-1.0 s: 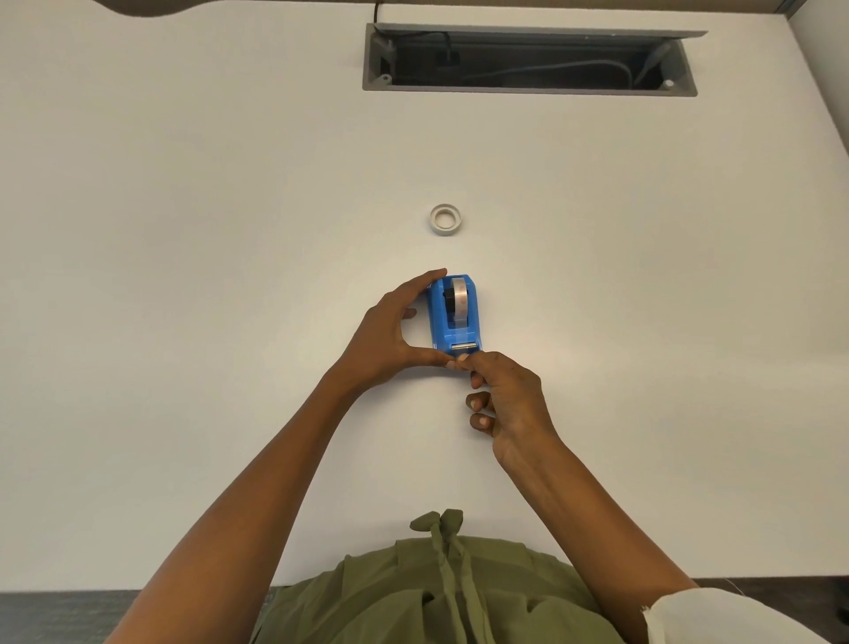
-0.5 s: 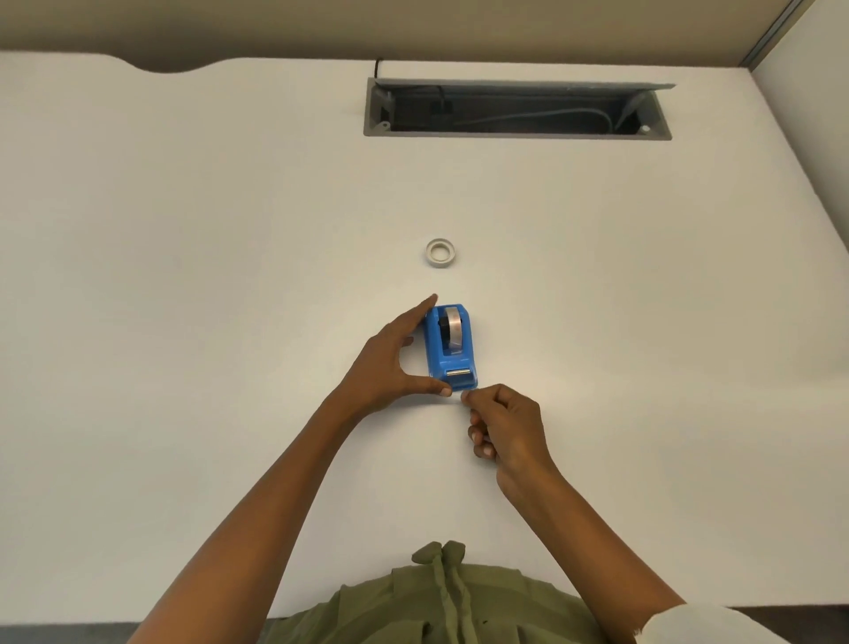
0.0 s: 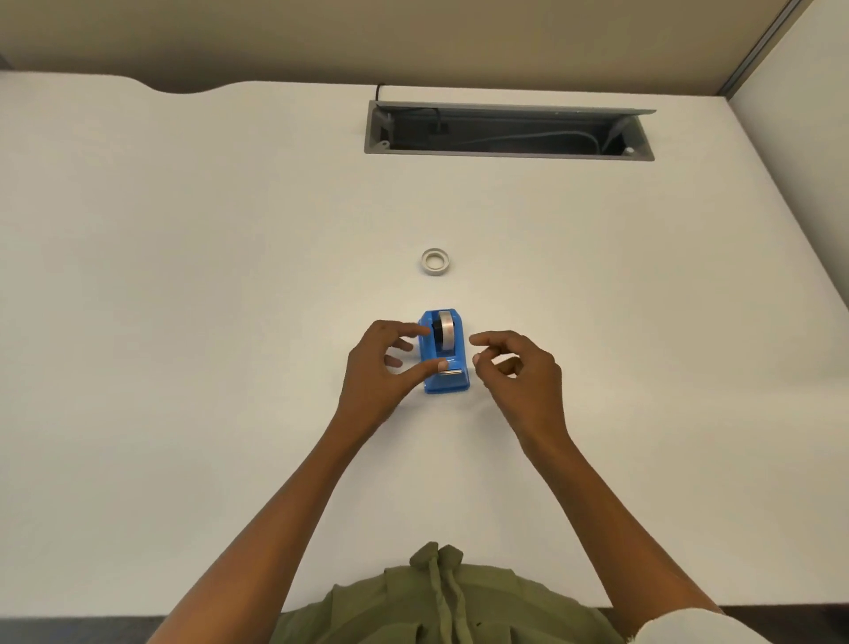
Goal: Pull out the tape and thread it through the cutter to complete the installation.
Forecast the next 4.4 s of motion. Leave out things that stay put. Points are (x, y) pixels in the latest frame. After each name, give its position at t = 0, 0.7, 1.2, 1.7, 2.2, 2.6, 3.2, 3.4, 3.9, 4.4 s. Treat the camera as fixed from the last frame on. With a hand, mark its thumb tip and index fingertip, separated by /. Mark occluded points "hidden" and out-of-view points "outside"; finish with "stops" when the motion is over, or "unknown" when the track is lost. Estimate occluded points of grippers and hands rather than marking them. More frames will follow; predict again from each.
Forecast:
clear adhesive tape strip: (448, 359) (441, 359) (448, 370) (455, 372) (449, 371) (449, 377) (451, 381) (452, 381) (450, 379) (455, 386)
left hand: (446, 359)/(429, 326) (433, 355)/(434, 352) (444, 355)/(454, 382) (451, 369)/(452, 375) (447, 367)/(447, 378) (449, 373)/(443, 375) (444, 387)/(427, 303) stops
right hand: (479, 357)/(471, 341) (443, 359)/(445, 360) (456, 368)/(452, 358) (465, 372)/(460, 371) (447, 366)/(448, 385) (443, 374)/(450, 389) (450, 377)/(454, 386) (449, 379)/(453, 389) (449, 378)/(450, 384) (458, 387)/(459, 389)

